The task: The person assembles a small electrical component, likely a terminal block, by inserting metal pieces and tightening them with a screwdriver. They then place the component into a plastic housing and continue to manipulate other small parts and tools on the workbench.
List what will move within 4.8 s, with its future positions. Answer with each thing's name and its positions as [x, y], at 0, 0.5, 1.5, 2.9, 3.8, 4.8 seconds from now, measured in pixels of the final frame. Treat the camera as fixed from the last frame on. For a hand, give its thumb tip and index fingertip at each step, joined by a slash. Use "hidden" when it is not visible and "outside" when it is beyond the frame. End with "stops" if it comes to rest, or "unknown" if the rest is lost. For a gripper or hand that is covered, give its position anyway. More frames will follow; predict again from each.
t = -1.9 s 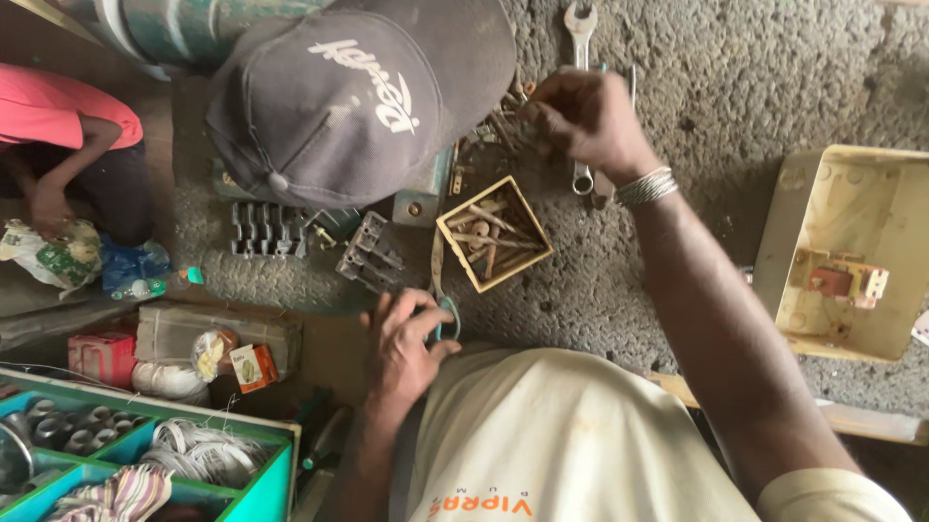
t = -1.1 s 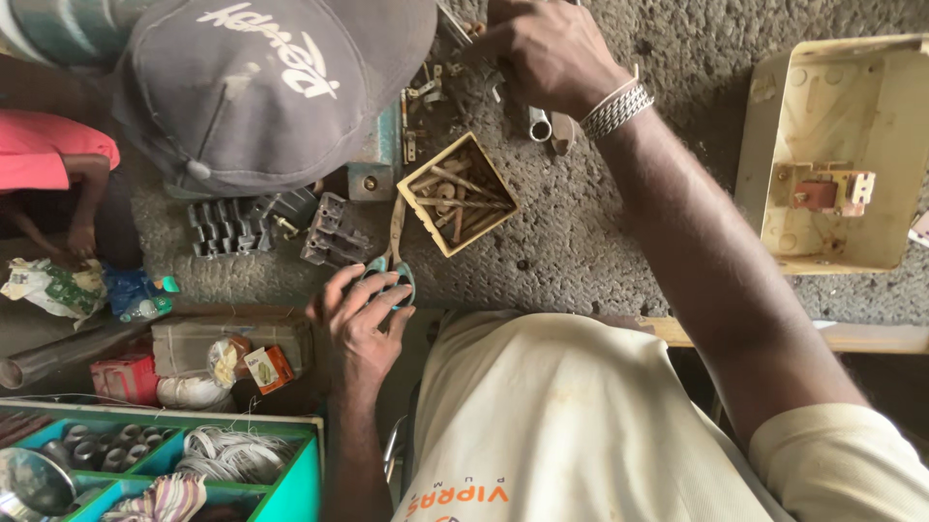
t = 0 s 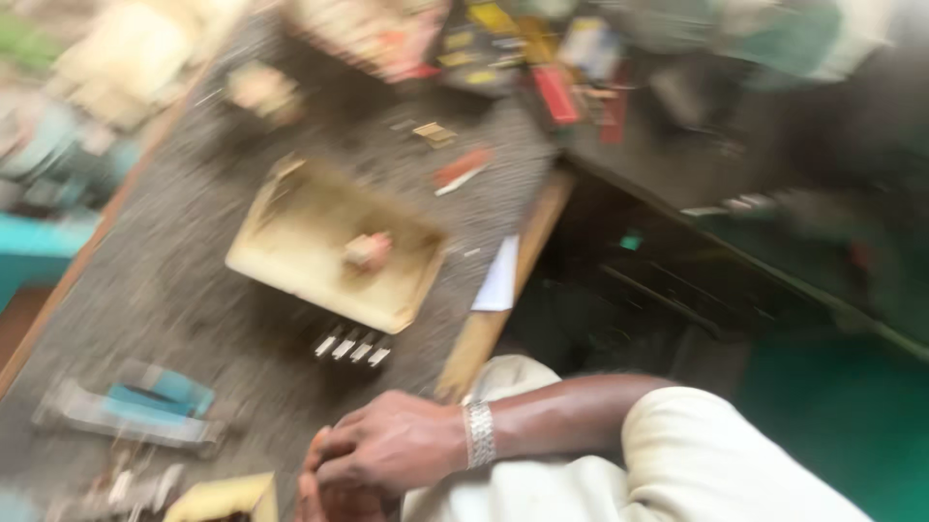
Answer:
left hand: [305, 474]/[333, 428] [514, 274]/[502, 244] [673, 191]/[690, 150] [699, 168]/[706, 141] [705, 198]/[717, 149] [398, 306]/[379, 289]
right hand: [355, 490]/[320, 479] [583, 247]/[581, 243] [768, 184]/[752, 157] [740, 148]/[742, 148] [748, 203]/[740, 203] [508, 197]/[496, 200]

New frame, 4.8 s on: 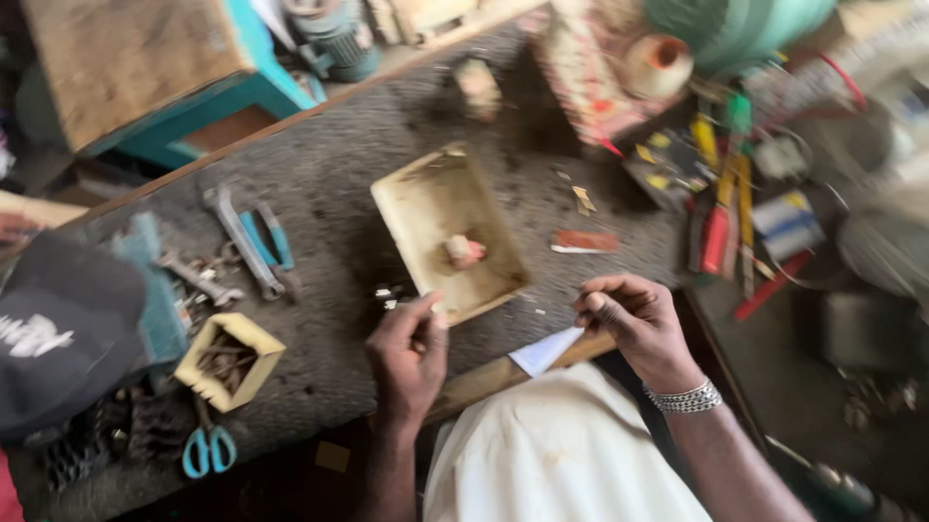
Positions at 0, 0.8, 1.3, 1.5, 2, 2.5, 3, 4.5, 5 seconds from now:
black terminal block: [389, 297] [396, 319] [401, 248] [415, 198] [450, 205] [452, 220] [452, 219] stops
brown insulating strip with holes: [585, 241] hidden hidden hidden [579, 237] [583, 241] [583, 242] [551, 254] [528, 273]
left hand: [444, 314]/[441, 292] [427, 330]/[383, 295] [419, 242]/[384, 237] [441, 198]/[403, 179] [456, 219]/[441, 185] [443, 242]/[429, 193] [440, 251]/[428, 209] [528, 278]/[520, 228] [521, 284]/[514, 258]
right hand: [593, 299]/[582, 294] [539, 204]/[528, 203] [519, 227]/[507, 214] [523, 224]/[515, 208] [608, 225]/[600, 206] [610, 244]/[604, 227] [606, 255]/[602, 229] [580, 271]/[576, 244] [559, 286]/[548, 255]

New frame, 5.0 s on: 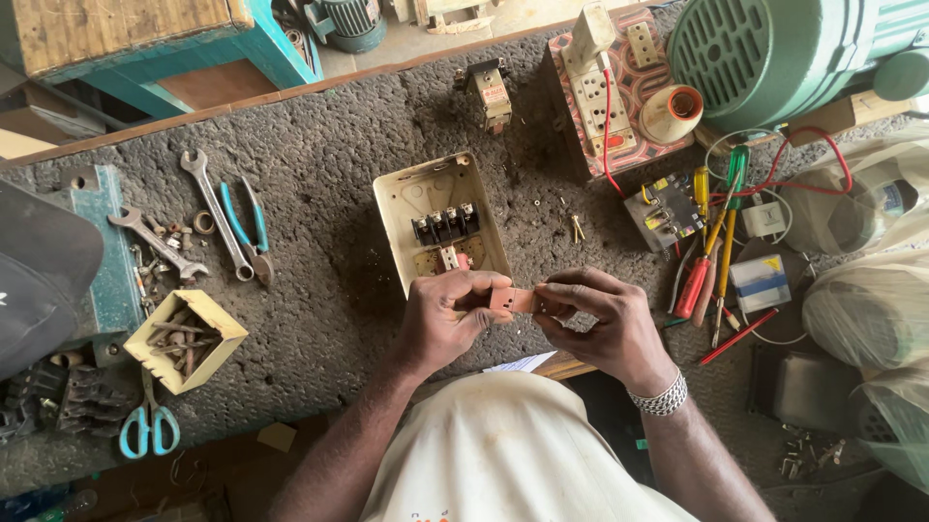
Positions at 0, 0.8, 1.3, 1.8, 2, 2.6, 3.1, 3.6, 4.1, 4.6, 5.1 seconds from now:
black terminal block: [446, 225] [461, 219] [439, 223] [421, 216] [453, 225] [440, 229] stops
brown insulating strip with holes: [517, 300] [524, 255] stops
black relay with yellow wire: [665, 212] [665, 212] [665, 212] [665, 212] [665, 212] [654, 227] [601, 234] [632, 240] [618, 221] stops
small blue and white plastic case: [761, 283] [761, 283] [761, 283] [761, 283] [761, 283] [761, 283] [752, 278] [740, 305] [881, 359] [735, 322] [734, 282]
piece of sandpaper: [772, 262] [772, 262] [772, 262] [772, 262] [772, 262] [772, 262] [762, 272] [752, 282] [895, 387] [734, 301] [737, 267]
green-handled screwdriver with yellow shaft: [729, 239] [729, 239] [729, 239] [729, 239] [729, 239] [729, 239] [729, 239] [729, 239] [729, 239] [687, 242] [673, 223]
red-handled screwdriver: [695, 280] [695, 280] [695, 280] [695, 280] [695, 280] [695, 280] [695, 280] [695, 280] [695, 280] [672, 306] [688, 295]
yellow tester screwdriver: [701, 191] [701, 191] [701, 191] [701, 191] [701, 191] [701, 191] [701, 191] [701, 191] [701, 191] [672, 210] [663, 203]
pink-handled pliers: [707, 291] [707, 291] [707, 291] [707, 291] [707, 291] [707, 291] [707, 291] [707, 291] [707, 291] [689, 288] [682, 252]
left hand: [507, 309]/[504, 281] [491, 242]/[443, 180] [451, 232]/[432, 209] [429, 235]/[410, 202] [470, 242]/[448, 188] [649, 260]/[676, 178] [607, 276]/[615, 195] [619, 274]/[659, 211] [667, 292]/[721, 274] [653, 299]/[688, 295] [642, 287]/[658, 279]
right hand: [544, 317]/[539, 286] [530, 280]/[540, 261] [573, 328]/[585, 308] [752, 409]/[809, 412] [751, 397]/[800, 392] [841, 366]/[843, 333] [740, 297]/[760, 273] [728, 308]/[780, 267] [888, 383]/[903, 372] [732, 314]/[764, 300] [727, 267]/[767, 235]

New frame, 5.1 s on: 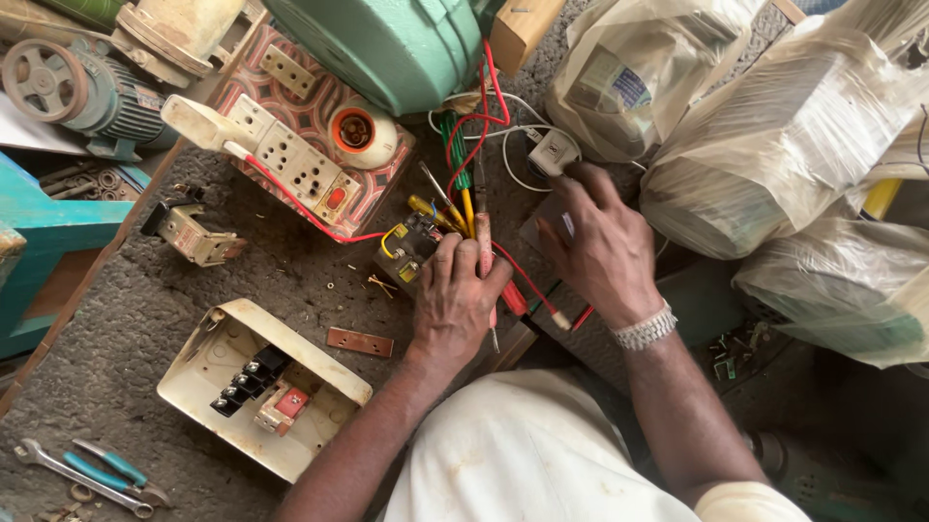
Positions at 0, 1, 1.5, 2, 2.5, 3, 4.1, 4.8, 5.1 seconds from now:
small blue and white plastic case: [566, 225] [587, 246] stops
black plastic cover: [681, 311] [681, 311] [698, 316] [544, 293] [617, 370] [656, 318] [650, 301] stops
green-handled screwdriver with yellow shaft: [467, 210] [477, 224] [491, 233] stops
red-handled screwdriver: [509, 293] [499, 252] [516, 263] stops
yellow tester screwdriver: [430, 213] [455, 223] [466, 227] stops
pink-handled pliers: [483, 246] [511, 240] [529, 252] stops
left hand: [489, 281]/[496, 266] [471, 242]/[488, 189] [668, 338]/[696, 255] [530, 340]/[520, 226] [579, 379]/[622, 325] [604, 331]/[675, 301] [693, 350]/[718, 339] [714, 340]/[720, 331] [718, 350]/[735, 341]
right hand: [541, 225]/[553, 172] [680, 372]/[681, 356] [758, 509]/[775, 497] [750, 519]/[760, 513] [769, 459]/[786, 448] [705, 399]/[725, 395] [747, 358]/[753, 348] [742, 362]/[747, 353] [730, 346]/[736, 341]

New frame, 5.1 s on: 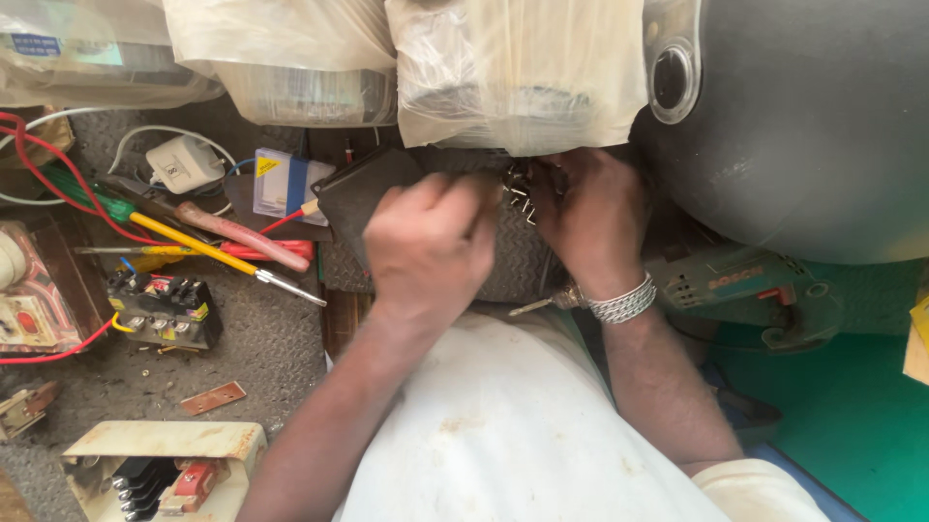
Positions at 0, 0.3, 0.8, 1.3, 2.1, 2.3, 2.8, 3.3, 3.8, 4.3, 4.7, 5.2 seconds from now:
black terminal block: [142, 487] [142, 487] [142, 487] [142, 487] [148, 453] [153, 438] outside outside outside outside stops
left hand: [485, 203]/[489, 184] [455, 208]/[456, 194] [439, 258]/[439, 246] [349, 414]/[341, 405] [184, 433]/[118, 463] [177, 414]/[120, 445] [123, 509]/outside outside outside outside stops
right hand: [534, 173]/[539, 162] [591, 203]/[583, 204] [543, 179]/[544, 169] [436, 284]/[421, 307] [240, 367]/[206, 372] [246, 349]/[213, 351] [246, 344]/[228, 342] [226, 499]/[209, 508] [231, 520]/outside [233, 507]/[219, 505] [229, 515]/[215, 514] [231, 515]/[217, 512]

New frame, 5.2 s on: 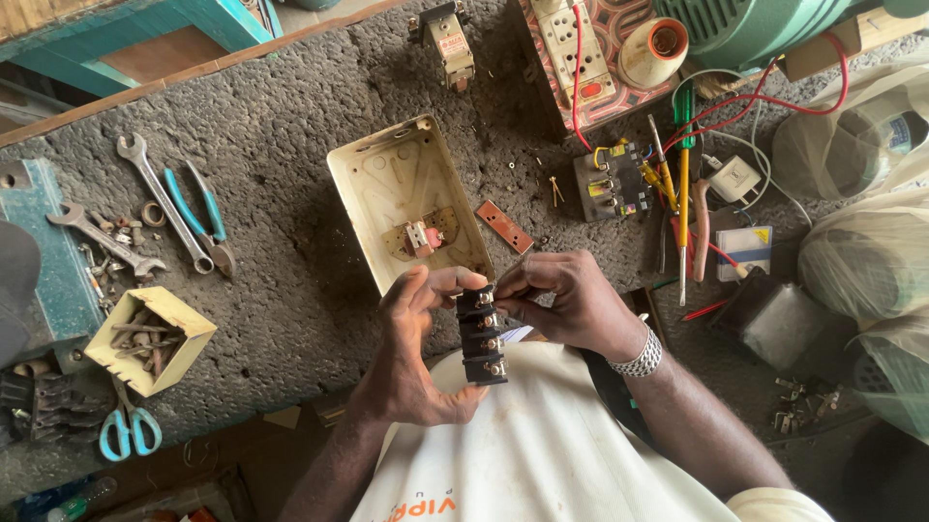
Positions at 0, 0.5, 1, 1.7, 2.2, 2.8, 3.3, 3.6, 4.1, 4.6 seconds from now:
black terminal block: [482, 335] [482, 334] [478, 327] [467, 305] [449, 287] [440, 311] [413, 327] [400, 340] [405, 312] [426, 307]
left hand: [486, 378]/[420, 265] [485, 376]/[423, 267] [482, 367]/[416, 258] [475, 340]/[398, 242] [474, 313]/[399, 218] [475, 332]/[390, 241] [453, 341]/[357, 260] [444, 355]/[336, 276] [443, 339]/[342, 245] [454, 331]/[365, 235]
right hand: [502, 309]/[502, 296] [501, 312]/[500, 295] [501, 294]/[498, 285] [492, 268]/[496, 258] [478, 237]/[480, 226] [477, 252]/[478, 238] [452, 266]/[451, 255] [496, 232]/[491, 219] [559, 239]/[555, 222] [487, 275]/[480, 260]

